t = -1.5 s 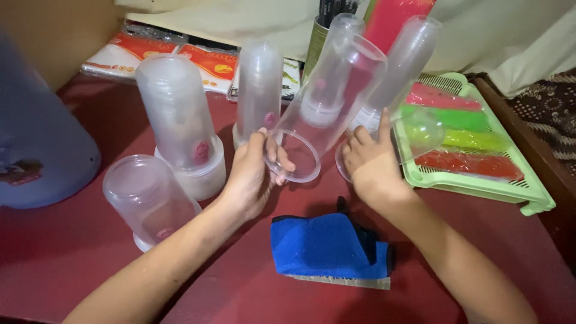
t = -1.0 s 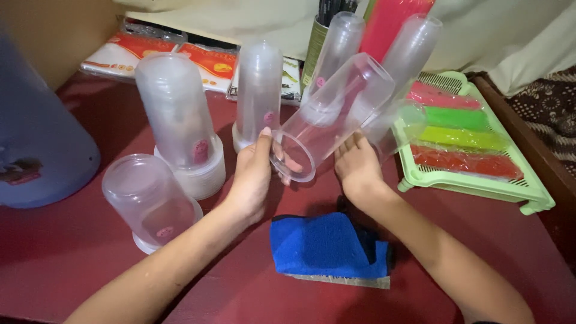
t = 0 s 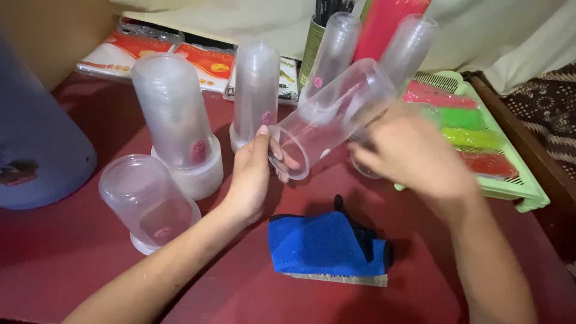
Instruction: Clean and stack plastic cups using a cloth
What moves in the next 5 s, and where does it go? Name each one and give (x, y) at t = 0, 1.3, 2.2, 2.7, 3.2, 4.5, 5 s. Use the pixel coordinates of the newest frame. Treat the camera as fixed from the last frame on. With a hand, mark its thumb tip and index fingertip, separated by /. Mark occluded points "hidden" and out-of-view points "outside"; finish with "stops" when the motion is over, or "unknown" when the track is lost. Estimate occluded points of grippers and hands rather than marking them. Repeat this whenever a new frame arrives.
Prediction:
clear plastic cup with pink sticker: (331, 119) (343, 146) (274, 147) (283, 159) (290, 161) (294, 180) (300, 191)
blue cloth with black trim: (326, 244) (326, 244) (326, 244) (307, 248) (347, 221) (319, 247) (319, 222)
left hand: (263, 127)/(278, 158) (261, 126)/(281, 171) (250, 124)/(275, 124) (253, 126)/(308, 159) (265, 122)/(298, 144) (273, 135)/(310, 159) (287, 146)/(311, 173)
right hand: (347, 158)/(367, 140) (375, 164)/(378, 102) (349, 221)/(362, 187) (307, 278)/(280, 251) (343, 204)/(336, 189) (315, 267)/(297, 247) (338, 245)/(300, 221)

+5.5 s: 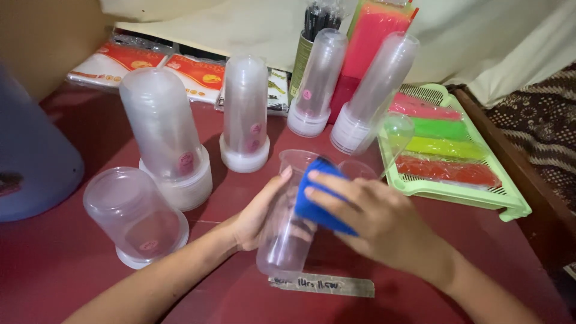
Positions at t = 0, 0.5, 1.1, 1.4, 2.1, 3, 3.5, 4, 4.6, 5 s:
clear plastic cup with pink sticker: (292, 216) (291, 215) (296, 214) (291, 218) (291, 200) (288, 218) (282, 212) (284, 215) (284, 209) (286, 214)
blue cloth with black trim: (325, 196) (332, 252) (324, 271) (362, 223) (291, 234) (299, 197) (303, 202) (303, 207) (305, 206) (315, 193)
left hand: (288, 169)/(319, 196) (279, 163)/(306, 199) (296, 176)/(317, 206) (297, 174)/(317, 199) (282, 163)/(308, 194) (282, 163)/(325, 190) (275, 158)/(317, 174) (277, 160)/(319, 185) (274, 159)/(323, 182) (288, 168)/(307, 173)
right hand: (334, 220)/(310, 189) (330, 270)/(298, 234) (319, 287)/(287, 262) (362, 187)/(343, 181) (300, 275)/(265, 247) (298, 223)/(277, 211) (310, 231)/(289, 198) (326, 210)/(290, 200) (319, 205)/(287, 211) (336, 199)/(298, 195)

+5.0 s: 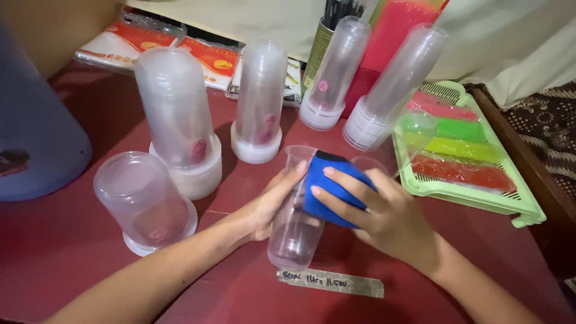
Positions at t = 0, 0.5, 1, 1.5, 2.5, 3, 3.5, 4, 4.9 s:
clear plastic cup with pink sticker: (301, 211) (299, 207) (298, 203) (297, 196) (300, 198) (306, 211) (304, 211) (305, 215) (310, 223)
blue cloth with black trim: (337, 191) (330, 195) (365, 192) (358, 199) (355, 199) (365, 190) (324, 280) (324, 247) (344, 239)
left hand: (306, 163)/(323, 169) (297, 154)/(326, 178) (286, 147)/(315, 176) (273, 143)/(316, 174) (277, 145)/(326, 175) (291, 154)/(321, 183) (283, 153)/(323, 180) (288, 155)/(319, 190) (301, 166)/(338, 187)
right hand: (355, 198)/(318, 192) (338, 214)/(308, 195) (386, 197)/(357, 167) (351, 199)/(355, 147) (342, 207)/(355, 146) (352, 202)/(352, 160) (335, 298)/(295, 270) (327, 279)/(295, 240) (343, 263)/(316, 229)

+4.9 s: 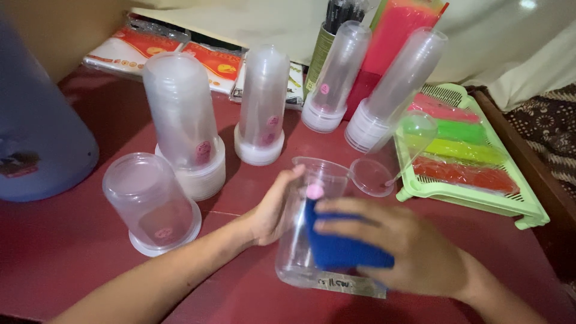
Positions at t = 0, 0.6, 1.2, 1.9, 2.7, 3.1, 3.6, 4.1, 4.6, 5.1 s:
blue cloth with black trim: (344, 238) (323, 315) (352, 196) (350, 199) (351, 204) (350, 202) (355, 213) (355, 214) (357, 214) (352, 212)
left hand: (301, 167)/(339, 187) (290, 154)/(322, 185) (296, 166)/(325, 184) (300, 157)/(324, 186) (305, 171)/(328, 189) (307, 168)/(335, 179) (305, 168)/(331, 186) (302, 169)/(325, 171) (313, 171)/(322, 181) (316, 180)/(314, 173)
right hand: (343, 262)/(316, 228) outside (355, 210)/(330, 187) (352, 210)/(328, 190) (356, 218)/(328, 196) (347, 223)/(329, 190) (357, 230)/(334, 199) (351, 224)/(336, 202) (356, 224)/(338, 202) (352, 226)/(330, 202)

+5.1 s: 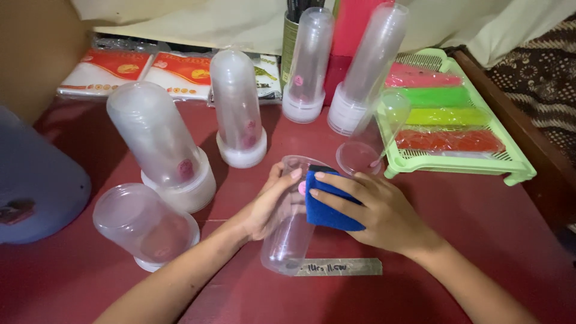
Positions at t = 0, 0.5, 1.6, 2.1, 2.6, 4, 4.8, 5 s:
clear plastic cup with pink sticker: (293, 216) (295, 216) (295, 213) (295, 206) (295, 200) (290, 196) (291, 191) (291, 191)
blue cloth with black trim: (334, 199) (333, 200) (331, 196) (332, 195) (320, 220) (310, 229) (312, 225) (313, 224)
left hand: (298, 173)/(298, 165) (300, 170)/(300, 162) (298, 166)/(300, 160) (285, 159)/(304, 157) (282, 156)/(284, 157) (266, 153)/(282, 147) (277, 155)/(277, 147) (277, 154)/(277, 148)
right hand: (337, 211)/(310, 193) (335, 215)/(308, 194) (333, 211)/(310, 189) (333, 213)/(310, 189) (322, 233)/(301, 213) (296, 255)/(295, 224) (303, 250)/(297, 221) (304, 251)/(299, 220)

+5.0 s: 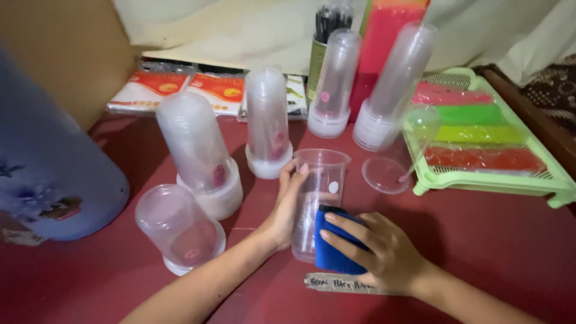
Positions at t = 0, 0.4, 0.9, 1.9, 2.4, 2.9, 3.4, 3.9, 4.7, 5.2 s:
clear plastic cup with pink sticker: (317, 206) (317, 206) (320, 205) (316, 199) (319, 194) (315, 190) (324, 189) (321, 190) (317, 186) (318, 185)
left hand: (304, 168)/(303, 163) (303, 167)/(308, 166) (317, 175)/(306, 164) (314, 171)/(310, 158) (318, 170)/(322, 162) (288, 162)/(312, 159) (315, 167)/(323, 162) (319, 175)/(310, 163) (296, 163)/(317, 167) (317, 174)/(310, 162)

